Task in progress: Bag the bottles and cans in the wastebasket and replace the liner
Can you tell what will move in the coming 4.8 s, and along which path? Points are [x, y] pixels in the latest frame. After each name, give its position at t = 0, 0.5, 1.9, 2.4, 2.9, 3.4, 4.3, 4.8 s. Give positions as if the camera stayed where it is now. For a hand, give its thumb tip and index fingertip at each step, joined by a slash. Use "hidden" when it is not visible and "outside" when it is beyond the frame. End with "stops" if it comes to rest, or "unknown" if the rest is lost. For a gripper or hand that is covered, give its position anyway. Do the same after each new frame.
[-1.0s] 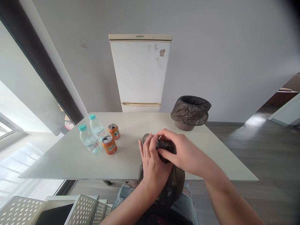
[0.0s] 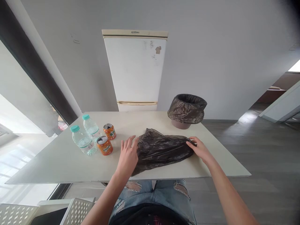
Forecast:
loose black trash bag: [159, 150] [155, 156] [155, 145] [150, 147] [147, 155] [154, 154] [150, 151] [148, 146]
left hand: [133, 148]/[139, 139] [143, 139]/[149, 134] [149, 134]/[152, 129] [139, 130]/[136, 132] [144, 139]/[138, 134] [142, 148]/[135, 138] [124, 159]/[132, 142] [123, 150]/[128, 146]
right hand: [187, 141]/[188, 139] [177, 153]/[171, 145] [171, 146]/[162, 141] [171, 142]/[167, 136] [161, 143]/[158, 137] [145, 187]/[134, 174] [176, 145]/[171, 142] [167, 146]/[163, 136]

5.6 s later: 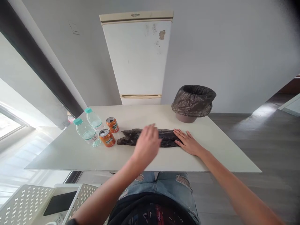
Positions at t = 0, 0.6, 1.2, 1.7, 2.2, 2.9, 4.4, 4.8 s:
loose black trash bag: [160, 137] [148, 137] [154, 137] [157, 137] [156, 138] [160, 134] [146, 143] [146, 140]
left hand: [161, 141]/[159, 130] [163, 139]/[162, 131] [135, 134]/[132, 133] [144, 139]/[142, 130] [143, 138]/[140, 137] [148, 146]/[143, 137] [139, 144]/[140, 144] [156, 149]/[153, 136]
right hand: [175, 141]/[173, 131] [177, 139]/[173, 131] [180, 139]/[174, 131] [179, 137]/[178, 130] [180, 132]/[181, 134] [175, 123]/[171, 123] [155, 142]/[152, 139] [156, 143]/[151, 139]

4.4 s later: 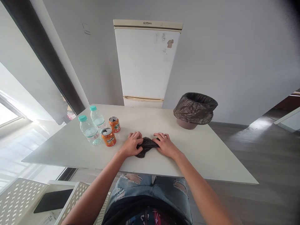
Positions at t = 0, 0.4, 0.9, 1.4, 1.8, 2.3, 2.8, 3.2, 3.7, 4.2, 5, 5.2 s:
loose black trash bag: [147, 146] [146, 143] [150, 147] [151, 148] [138, 146] [152, 145] [158, 142] [153, 147] [147, 155] [160, 150] [175, 145] [180, 144]
left hand: [140, 146]/[140, 146] [156, 152]/[155, 139] [141, 146]/[144, 146] [139, 147]/[141, 148] [156, 153]/[157, 142] [143, 148]/[143, 147] [158, 147]/[152, 153] [152, 150]/[149, 156] [147, 144]/[153, 150] [154, 152]/[157, 149] [148, 150]/[150, 149] [148, 150]/[150, 150]
right hand: [155, 145]/[153, 142] [156, 146]/[152, 142] [156, 147]/[156, 149] [162, 148]/[159, 150] [155, 152]/[154, 149] [165, 146]/[160, 149] [157, 137]/[153, 135] [154, 141]/[153, 139] [148, 159]/[143, 142] [163, 149]/[162, 145] [168, 146]/[169, 134] [178, 144]/[181, 138]

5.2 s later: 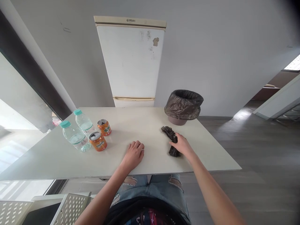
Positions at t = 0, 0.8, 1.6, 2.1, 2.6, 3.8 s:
loose black trash bag: [172, 141] [152, 155] [153, 157] [152, 148] [149, 167] [191, 145]
left hand: [141, 150]/[143, 150] [153, 154]/[160, 147] [144, 150]/[153, 142] [154, 147]/[154, 144] [156, 156]/[153, 165] [133, 150]/[134, 152]
right hand: [170, 141]/[173, 134] [150, 148]/[148, 148] [154, 148]/[150, 150] [150, 154]/[152, 145] [151, 152]/[150, 154] [194, 136]/[195, 141]

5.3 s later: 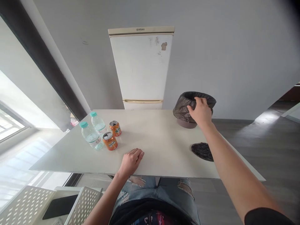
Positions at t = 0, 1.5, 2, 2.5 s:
wastebasket with black liner: [192, 110] [152, 121] [143, 120] [141, 122]
black smartphone: [60, 207] hidden hidden [56, 202]
right hand: [189, 106]/[194, 99] [156, 130]/[151, 121] [146, 126]/[142, 122] [141, 115]/[137, 106]

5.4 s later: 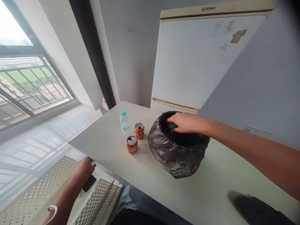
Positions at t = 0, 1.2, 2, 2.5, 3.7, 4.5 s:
clear bottle with teal cap: [126, 124] [153, 117] [205, 121] [187, 134] [192, 142] [192, 142]
orange soda can: [139, 131] [139, 131] [139, 131] [139, 131] [135, 122] [182, 128]
left hand: [96, 165]/[92, 166] [155, 125]/[146, 105] [128, 141]/[121, 132] [137, 149]/[127, 136] [137, 148]/[131, 142] [137, 148]/[131, 143]
right hand: [172, 131]/[169, 127] [187, 134]/[186, 99] [214, 114]/[229, 122] [187, 135]/[190, 132] [135, 115]/[135, 113] [192, 133]/[191, 125]

